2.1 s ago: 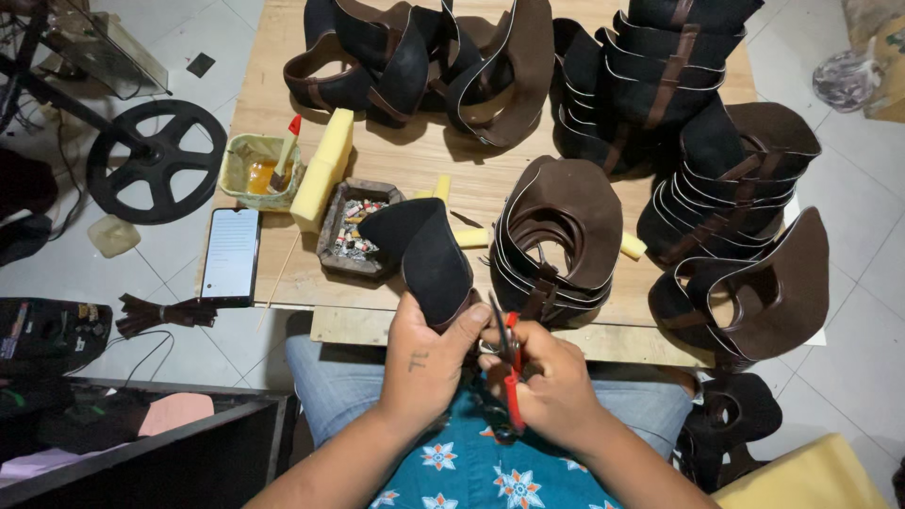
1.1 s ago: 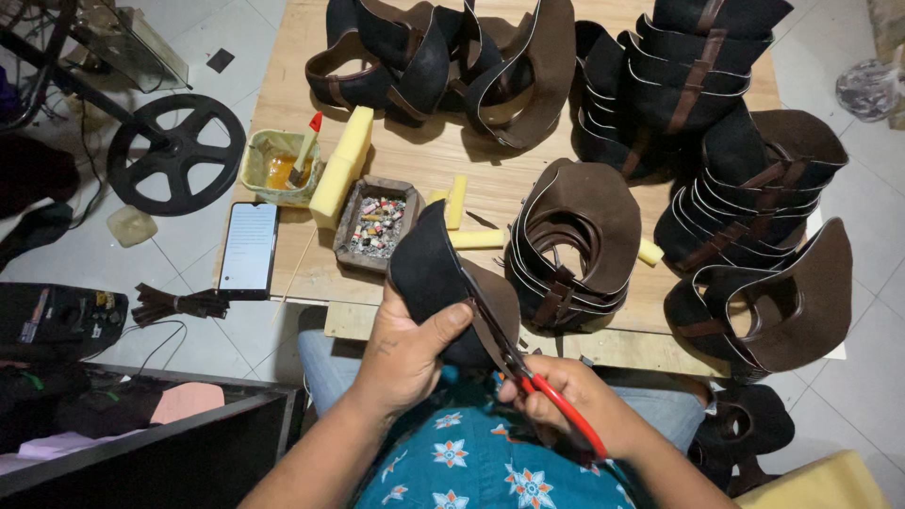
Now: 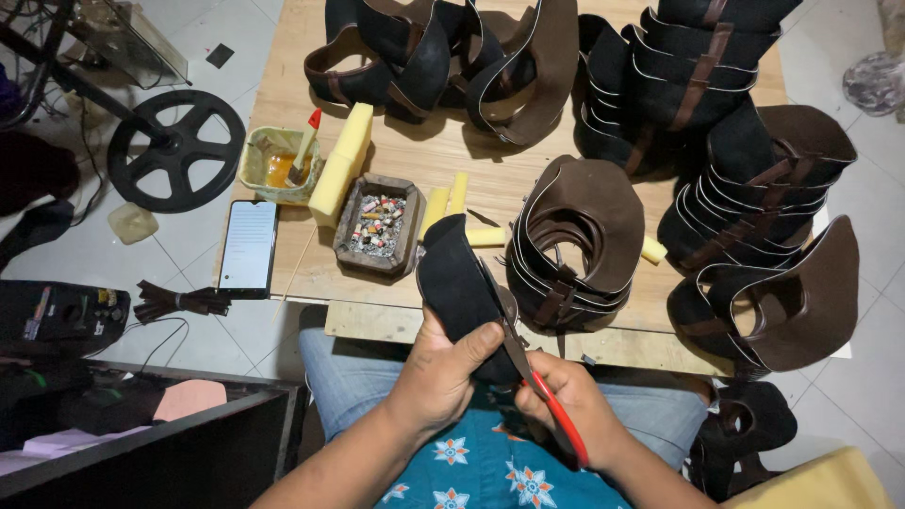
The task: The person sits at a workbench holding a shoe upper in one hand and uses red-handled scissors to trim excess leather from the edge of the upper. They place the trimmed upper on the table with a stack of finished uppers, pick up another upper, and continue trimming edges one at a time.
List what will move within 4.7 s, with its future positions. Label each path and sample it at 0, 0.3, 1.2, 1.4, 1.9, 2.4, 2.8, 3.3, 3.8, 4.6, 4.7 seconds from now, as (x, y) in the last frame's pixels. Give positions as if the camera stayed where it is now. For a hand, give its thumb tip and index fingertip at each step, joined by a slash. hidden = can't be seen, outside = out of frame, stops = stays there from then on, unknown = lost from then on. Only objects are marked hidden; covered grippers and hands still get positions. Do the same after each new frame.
red-handled scissors: (526, 368) (535, 355) (573, 336) (604, 322) (590, 316) (542, 376) (539, 377) (546, 372) (870, 407) (631, 298) (583, 281)
black and brown leather shoe upper: (467, 294) (466, 289) (452, 271) (461, 274) (455, 278) (434, 254) (439, 266) (438, 265) (769, 273) (782, 291) (782, 291)
left hand: (494, 328)/(477, 272) (494, 319)/(475, 260) (481, 307)/(452, 231) (503, 330)/(475, 246) (480, 312)/(478, 275) (454, 297)/(455, 263) (457, 299)/(459, 261) (465, 313)/(461, 273) (526, 372)/(506, 293) (520, 358)/(526, 307) (528, 359)/(537, 302)
right hand: (515, 392)/(497, 378) (523, 382)/(508, 375) (545, 366)/(539, 347) (542, 366)/(558, 324) (553, 351)/(566, 315) (559, 417)/(536, 418) (552, 414)/(529, 414) (527, 409)/(524, 391) (729, 375)/(776, 355) (631, 325)/(642, 294) (590, 308)/(601, 276)

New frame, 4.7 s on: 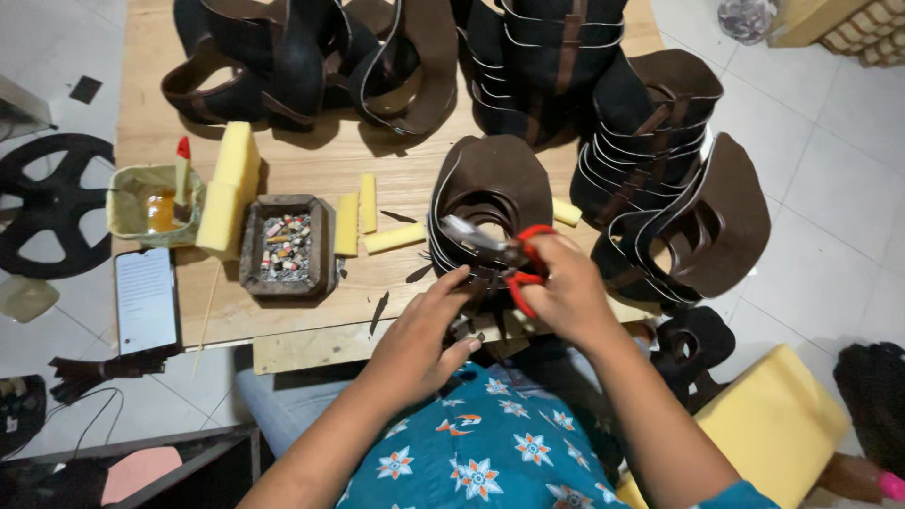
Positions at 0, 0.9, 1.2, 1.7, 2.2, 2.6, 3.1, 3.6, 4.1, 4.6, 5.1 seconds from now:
red-handled scissors: (512, 257) (511, 293) (502, 342) (484, 347) (483, 348) (479, 354) (477, 353) (475, 355) (478, 351) stops
black and brown leather shoe upper: (491, 212) (365, 257) (359, 278) (361, 279) (374, 281) (355, 272) (362, 277) (370, 284) (369, 283) (393, 305) (403, 313)
left hand: (473, 347)/(471, 289) (409, 312)/(389, 253) (380, 306)/(355, 252) (392, 306)/(365, 265) (405, 316)/(387, 271) (368, 302)/(361, 250) (378, 308)/(369, 261) (391, 311)/(394, 272) (366, 304)/(366, 257) (400, 321)/(389, 273) (424, 332)/(403, 271)
right hand: (525, 283)/(527, 249) (496, 328)/(519, 290) (489, 377)/(476, 351) (478, 382)/(477, 379) (480, 385)/(480, 387) (475, 389)/(472, 382) (484, 386)/(477, 391) (484, 382)/(476, 396) (482, 386)/(474, 387) (480, 387)/(475, 388) (474, 380)/(460, 372)

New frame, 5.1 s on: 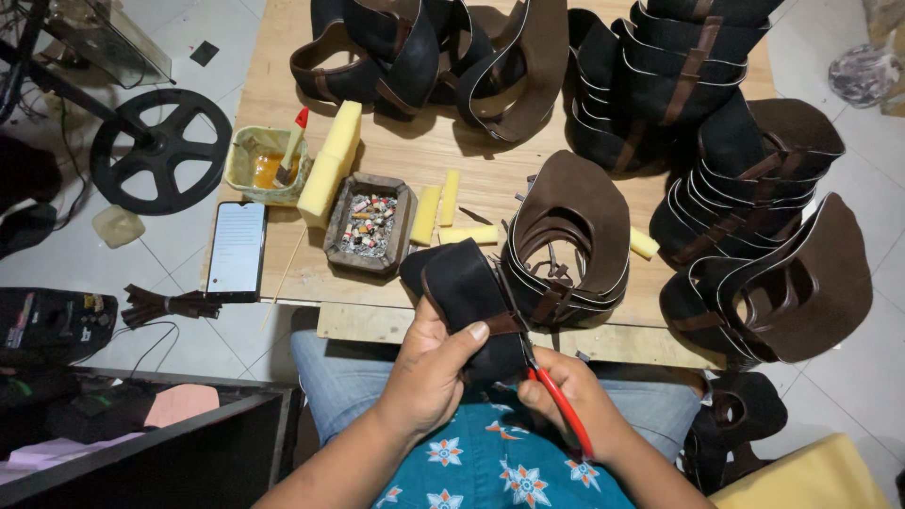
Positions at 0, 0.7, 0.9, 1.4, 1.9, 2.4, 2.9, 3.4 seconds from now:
red-handled scissors: (533, 363) (531, 362) (528, 363) (530, 365) (528, 361) (810, 395) (752, 320) (569, 273)
black and brown leather shoe upper: (467, 308) (457, 290) (459, 291) (457, 293) (459, 291) (699, 262) (783, 274) (783, 274)
left hand: (484, 330)/(474, 268) (462, 306)/(449, 249) (466, 308)/(455, 255) (467, 319)/(459, 260) (475, 334)/(463, 274) (518, 384)/(511, 308) (504, 364)/(508, 324) (517, 366)/(538, 306)
right hand: (520, 389)/(504, 379) (521, 393)/(506, 375) (515, 394)/(509, 379) (513, 395)/(520, 399) (519, 390)/(506, 373) (681, 366)/(721, 353) (744, 351)/(767, 322) (564, 300)/(575, 279)

